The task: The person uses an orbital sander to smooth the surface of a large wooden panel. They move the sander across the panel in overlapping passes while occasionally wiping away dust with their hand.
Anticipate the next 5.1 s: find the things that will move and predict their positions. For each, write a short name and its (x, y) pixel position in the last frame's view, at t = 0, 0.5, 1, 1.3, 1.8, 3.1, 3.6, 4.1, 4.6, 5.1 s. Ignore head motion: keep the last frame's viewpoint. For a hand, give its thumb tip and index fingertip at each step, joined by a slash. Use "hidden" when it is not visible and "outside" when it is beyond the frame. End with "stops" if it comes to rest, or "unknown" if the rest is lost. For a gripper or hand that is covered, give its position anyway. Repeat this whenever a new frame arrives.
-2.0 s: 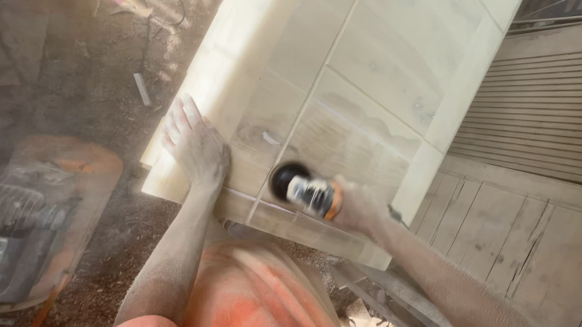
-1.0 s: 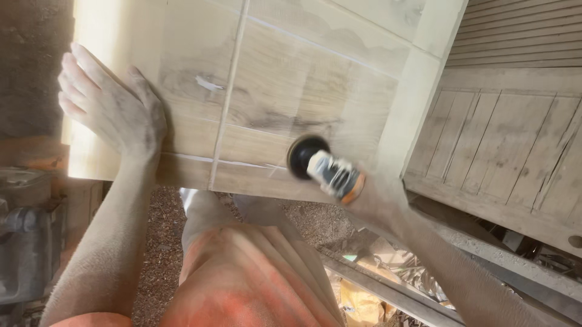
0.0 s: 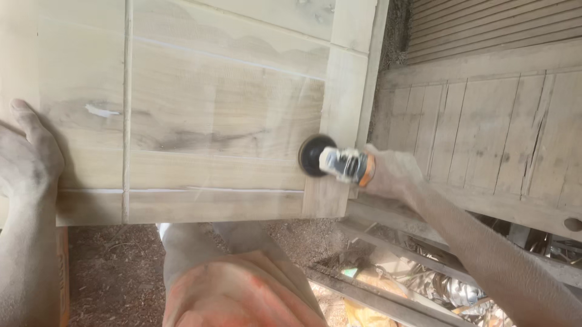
orange and black electric disc sander: (364, 169) (364, 116) (291, 260) (109, 241) (201, 220) (294, 178) (87, 120) (271, 121) (348, 121) (222, 105)
left hand: (24, 110)/(19, 128) (45, 98)/outside (248, 281)/(246, 269) (80, 251)/(115, 230) (182, 220)/(196, 216) (292, 180)/(274, 196) (39, 113)/(97, 143) (246, 145)/(241, 145) (258, 94)/(249, 59) (225, 229)/(226, 195)
right hand: (350, 186)/(364, 166) (343, 135)/(356, 121) (265, 267)/(294, 253) (89, 263)/(142, 237) (177, 240)/(225, 198) (282, 190)/(305, 179) (68, 152)/(128, 108) (256, 135)/(269, 129) (328, 132)/(334, 128) (202, 132)/(219, 121)

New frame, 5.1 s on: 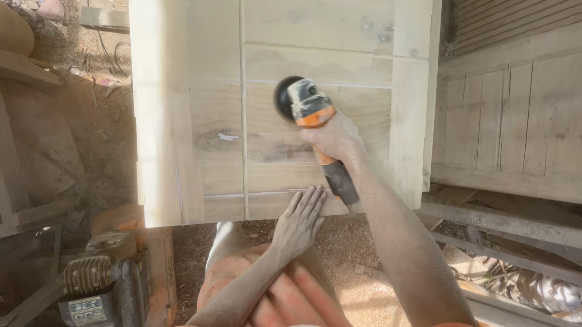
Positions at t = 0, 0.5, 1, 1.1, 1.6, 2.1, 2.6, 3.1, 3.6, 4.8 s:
orange and black electric disc sander: (316, 116) (328, 106) (419, 193) (416, 191) (354, 215) (393, 215) (238, 213) (399, 209) (401, 230) (204, 136)
left hand: (322, 218)/(320, 190) (247, 170)/(223, 144) (364, 187)/(363, 158) (360, 211)/(363, 182) (311, 89)/(304, 59) (320, 213)/(326, 184) (165, 117)/(144, 90) (292, 180)/(278, 149) (360, 75)/(350, 44) (150, 182)/(135, 167)
right hand: (303, 140)/(312, 130) (316, 127)/(329, 120) (399, 194)/(404, 187) (397, 195)/(402, 190) (337, 221)/(343, 214) (369, 220)/(374, 215) (231, 228)/(261, 210) (378, 218)/(385, 208) (386, 236)/(391, 222) (176, 144)/(201, 137)

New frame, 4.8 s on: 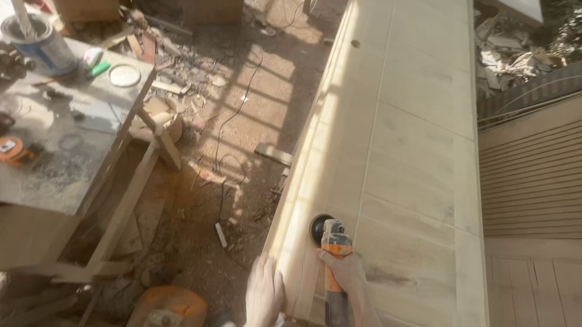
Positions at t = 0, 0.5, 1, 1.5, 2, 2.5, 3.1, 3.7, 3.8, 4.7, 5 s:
orange and black electric disc sander: (336, 251) (332, 246) (327, 160) (300, 231) (288, 277) (334, 140) (356, 79) (302, 239) (292, 257) (354, 151) (367, 91)
left hand: (281, 273)/(274, 257) (270, 263)/(268, 251) (241, 196)/(244, 194) (306, 161)/(317, 153) (317, 202)/(337, 196) (334, 116)/(350, 115) (364, 55)/(371, 50) (329, 180)/(344, 190) (343, 204)/(358, 214) (341, 116)/(356, 122) (366, 64)/(377, 66)
right hand: (319, 250)/(328, 250) (320, 239)/(326, 251) (320, 144)/(322, 157) (291, 217)/(293, 229) (285, 256)/(276, 267) (330, 127)/(328, 140) (349, 69)/(354, 87) (306, 224)/(301, 235) (297, 242)/(294, 252) (349, 134)/(346, 150) (361, 77)/(363, 94)

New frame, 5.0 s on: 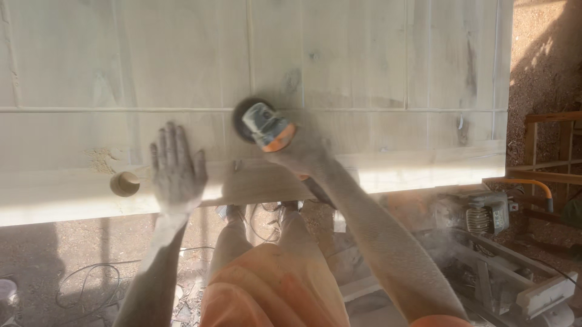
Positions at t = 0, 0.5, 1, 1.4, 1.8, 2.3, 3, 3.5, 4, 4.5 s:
orange and black electric disc sander: (280, 139) (309, 152) (474, 153) (501, 164) (425, 161) (279, 156) (322, 176) (353, 167) (316, 158) (368, 164)
left hand: (203, 151)/(178, 125) (188, 125)/(150, 112) (396, 144)/(383, 119) (432, 162)/(427, 137) (350, 167)/(341, 140) (173, 173)/(148, 154) (310, 172)/(306, 176) (354, 153)/(335, 163) (300, 153)/(302, 176) (367, 151)/(345, 173)
right hand: (263, 159)/(277, 142) (299, 169)/(316, 154) (457, 161)/(466, 156) (481, 167)/(482, 161) (407, 172)/(422, 162) (262, 175)/(286, 148) (323, 205)/(317, 195) (344, 191)/(339, 188) (322, 192)/(312, 182) (353, 190)/(347, 188)

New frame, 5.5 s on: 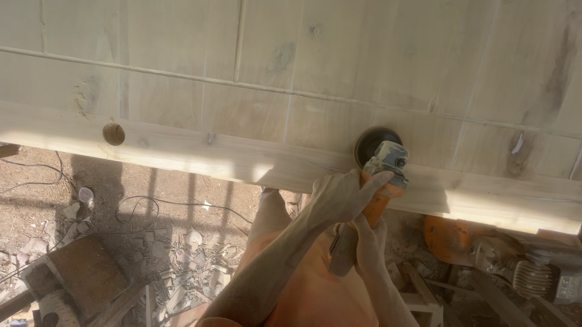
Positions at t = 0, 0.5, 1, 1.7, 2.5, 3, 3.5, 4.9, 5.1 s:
orange and black electric disc sander: (382, 186) (227, 139) (373, 157) (513, 184) (479, 200) outside (445, 178) (464, 190) (369, 157)
left hand: (374, 189)/(372, 177) (204, 130)/(226, 146) (361, 141)/(352, 176) (522, 171)/(479, 188) (466, 190)/(439, 219) outside (434, 173)/(410, 176) (365, 171)/(362, 138) (278, 153)/(271, 119)
right hand: (347, 211)/(344, 209) (231, 182)/(233, 172) (373, 199)/(365, 188) (501, 223)/(488, 216) (489, 246)/(470, 226) (578, 254)/(566, 249) (455, 219)/(432, 195) (437, 199)/(455, 184) (344, 167)/(366, 147)

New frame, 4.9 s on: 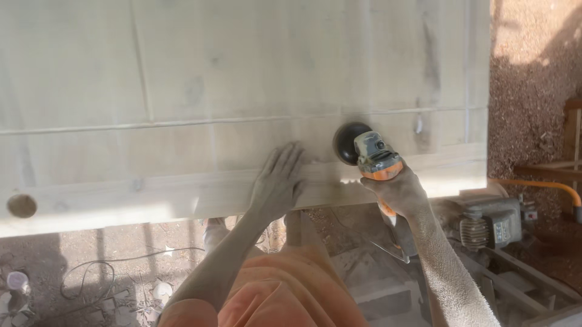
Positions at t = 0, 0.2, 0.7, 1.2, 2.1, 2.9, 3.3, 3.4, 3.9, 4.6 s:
orange and black electric disc sander: (383, 170) (292, 161) (110, 197) (358, 212) (431, 218) (83, 225) outside outside (116, 239) (285, 214)
left hand: (296, 174)/(286, 143) (209, 176)/(193, 145) (0, 169)/outside (268, 207)/(260, 174) (320, 200)/(338, 179) (45, 262)/(74, 250) outside outside (71, 241)/(105, 233) (258, 208)/(257, 221)
right hand: (363, 183)/(376, 166) (271, 175)/(288, 151) (103, 223)/(137, 187) (340, 223)/(361, 200) (410, 222)/(421, 210) (57, 251)/(97, 209) outside outside (109, 267)/(126, 251) (272, 229)/(275, 223)

